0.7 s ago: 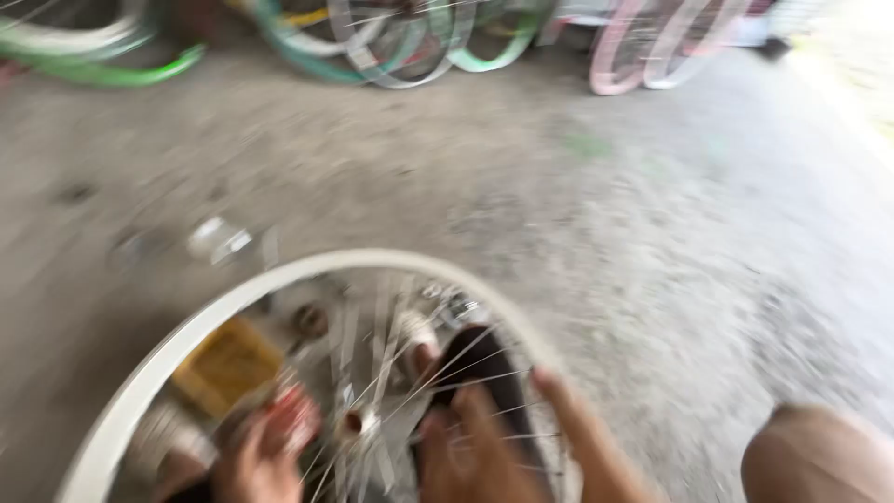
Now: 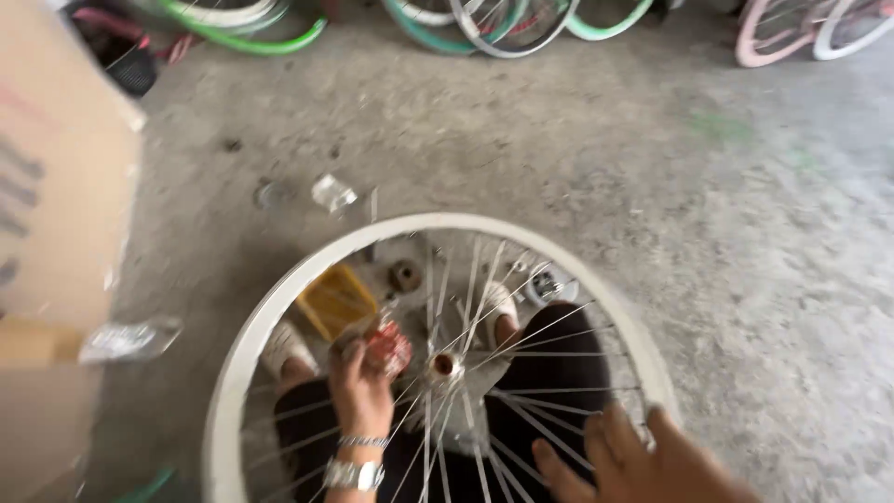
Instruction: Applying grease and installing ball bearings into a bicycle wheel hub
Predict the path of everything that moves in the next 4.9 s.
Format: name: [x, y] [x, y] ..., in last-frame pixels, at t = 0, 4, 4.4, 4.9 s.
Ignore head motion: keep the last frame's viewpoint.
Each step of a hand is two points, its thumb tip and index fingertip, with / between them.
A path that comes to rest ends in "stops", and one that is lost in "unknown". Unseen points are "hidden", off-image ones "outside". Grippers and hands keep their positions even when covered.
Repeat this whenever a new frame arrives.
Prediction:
clear plastic bag of red grease: [380, 348] [400, 487] [441, 409] [449, 407]
left hand: [360, 347]/[352, 338] [353, 502]/[394, 450] [415, 398]/[424, 378] [427, 395]/[442, 391]
right hand: [586, 489]/[538, 441] [700, 339]/[652, 369] [705, 368]/[717, 341] [493, 374]/[471, 376]

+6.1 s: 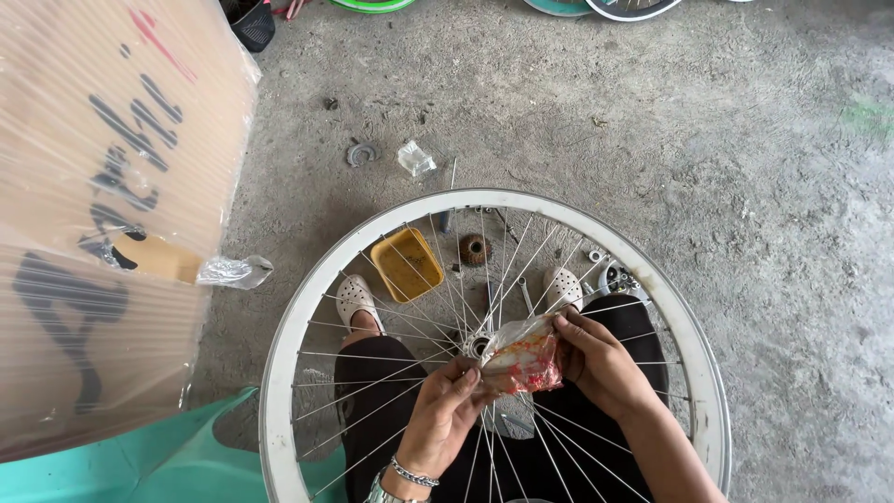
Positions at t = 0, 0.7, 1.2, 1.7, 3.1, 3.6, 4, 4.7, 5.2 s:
clear plastic bag of red grease: [521, 358] [498, 360] [485, 360] [496, 349] [470, 370] [477, 374] [479, 376] [432, 350] [432, 351]
left hand: [476, 377]/[481, 377] [453, 369]/[464, 361] [444, 369]/[457, 369] [447, 361]/[456, 367] [436, 373]/[453, 365] [446, 376]/[458, 377] [455, 384]/[472, 377] [425, 374]/[438, 371] [431, 378]/[441, 380]
right hand: [558, 321]/[551, 316] [553, 320]/[530, 329] [558, 338]/[496, 365] [539, 335]/[526, 338] [505, 385]/[498, 340] [503, 385]/[499, 363] [511, 378]/[510, 356] [510, 369]/[505, 327] [485, 409]/[486, 342]

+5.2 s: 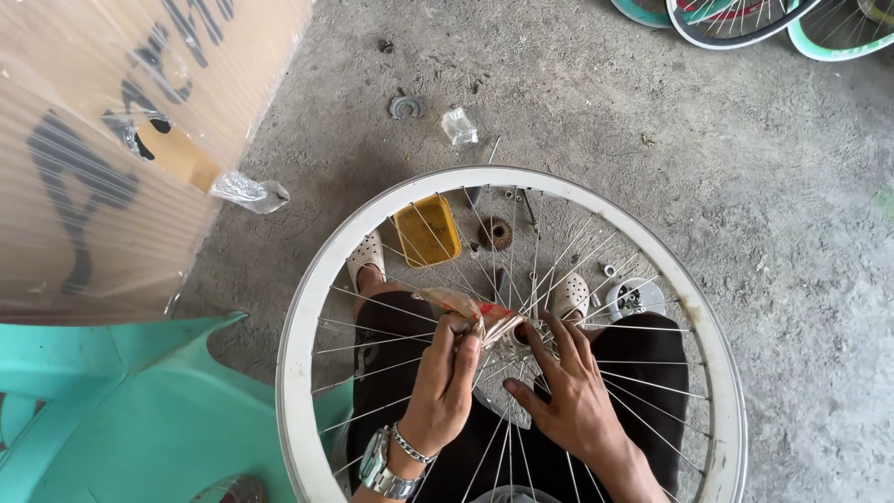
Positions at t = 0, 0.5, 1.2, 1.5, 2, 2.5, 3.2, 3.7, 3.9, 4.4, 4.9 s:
clear plastic bag of red grease: [478, 316] [485, 320] [491, 335] [493, 361] [493, 344] [500, 343] [497, 338] [489, 343] [472, 327] [460, 322] [470, 326]
left hand: [473, 342]/[479, 346] [478, 344]/[485, 348] [459, 333]/[467, 335] [453, 333]/[461, 327] [449, 321]/[456, 319] [453, 318]/[467, 321] [460, 319]/[472, 322] [452, 320]/[460, 318] [435, 315]/[440, 311] [425, 312]/[437, 309] [438, 315]/[450, 313]
right hand: [508, 386]/[524, 321] [513, 382]/[520, 332] [563, 355]/[546, 331] [550, 393]/[529, 355] [561, 387]/[542, 347] [540, 403]/[528, 355] [527, 395]/[515, 355] [525, 398]/[512, 364] [574, 386]/[547, 362] [536, 365]/[519, 327] [532, 362]/[516, 323]

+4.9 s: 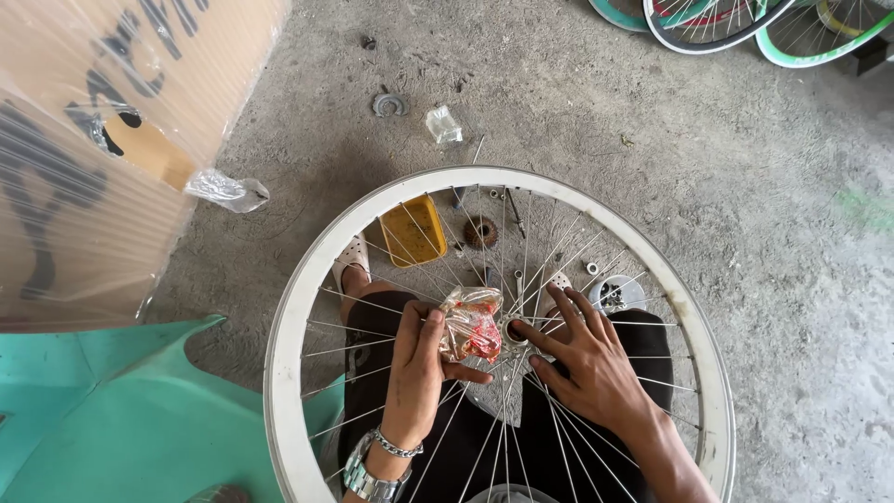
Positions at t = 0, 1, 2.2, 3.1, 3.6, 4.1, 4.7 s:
clear plastic bag of red grease: [471, 326] [485, 330] [508, 351] [496, 332] [496, 339] [488, 341] [340, 318]
left hand: [438, 315]/[449, 313] [454, 314]/[468, 309] [481, 327]/[494, 326] [438, 312]/[456, 308] [440, 316]/[460, 308] [431, 315]/[464, 312] [262, 357]/[275, 338]
right hand: [531, 361]/[514, 322] [556, 364]/[529, 336] [559, 414]/[518, 374] [582, 404]/[572, 354] [572, 391]/[551, 347] [573, 394]/[543, 352] [590, 388]/[588, 336]

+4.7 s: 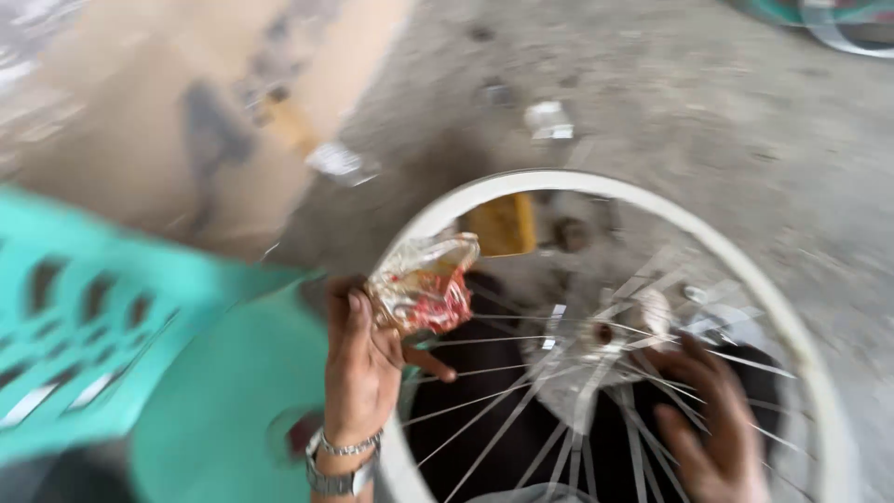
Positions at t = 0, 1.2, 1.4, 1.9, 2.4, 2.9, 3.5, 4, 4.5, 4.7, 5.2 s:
white spoked bicycle wheel: [603, 337] [622, 336] [624, 337] [611, 335] stops
clear plastic bag of red grease: [425, 285] hidden hidden [339, 258] stops
left hand: [358, 304]/[370, 291] [350, 229]/[344, 231] [359, 209]/[355, 215] [418, 261]/[396, 235] [422, 260]/[395, 238] [427, 266]/[394, 238] [408, 270]/[376, 248] [377, 358]/[353, 328] [373, 359]/[347, 340] stops
right hand: [665, 407]/[671, 353] [695, 390]/[704, 345] [694, 393]/[702, 347] [625, 382]/[637, 334] [598, 369]/[613, 321] [599, 359]/[608, 325] [648, 369]/[607, 332] [642, 364]/[608, 323] [617, 371]/[603, 331] [624, 376]/[611, 318] [633, 357]/[603, 317]

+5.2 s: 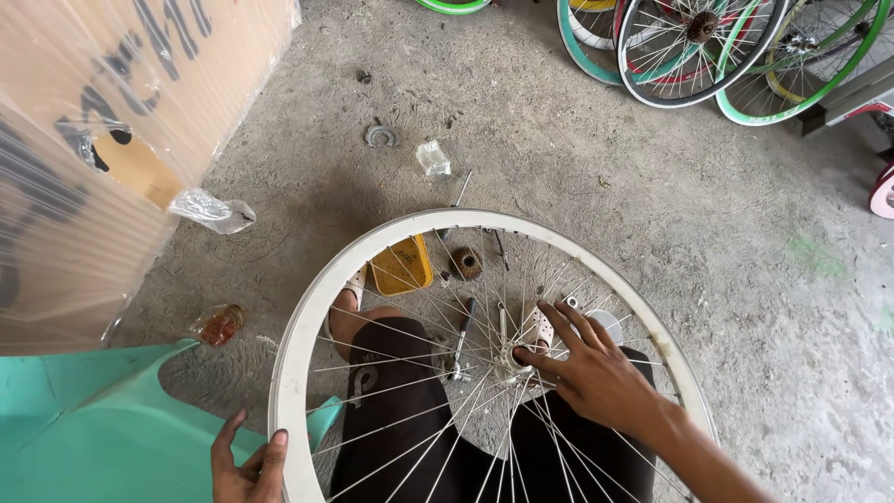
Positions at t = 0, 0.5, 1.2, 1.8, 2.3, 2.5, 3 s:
right hand: [542, 380]/[512, 347] [558, 384]/[518, 352] [552, 401]/[518, 349] [546, 375]/[517, 360] [559, 368]/[522, 341] [560, 364]/[525, 344] [545, 372]/[521, 362]

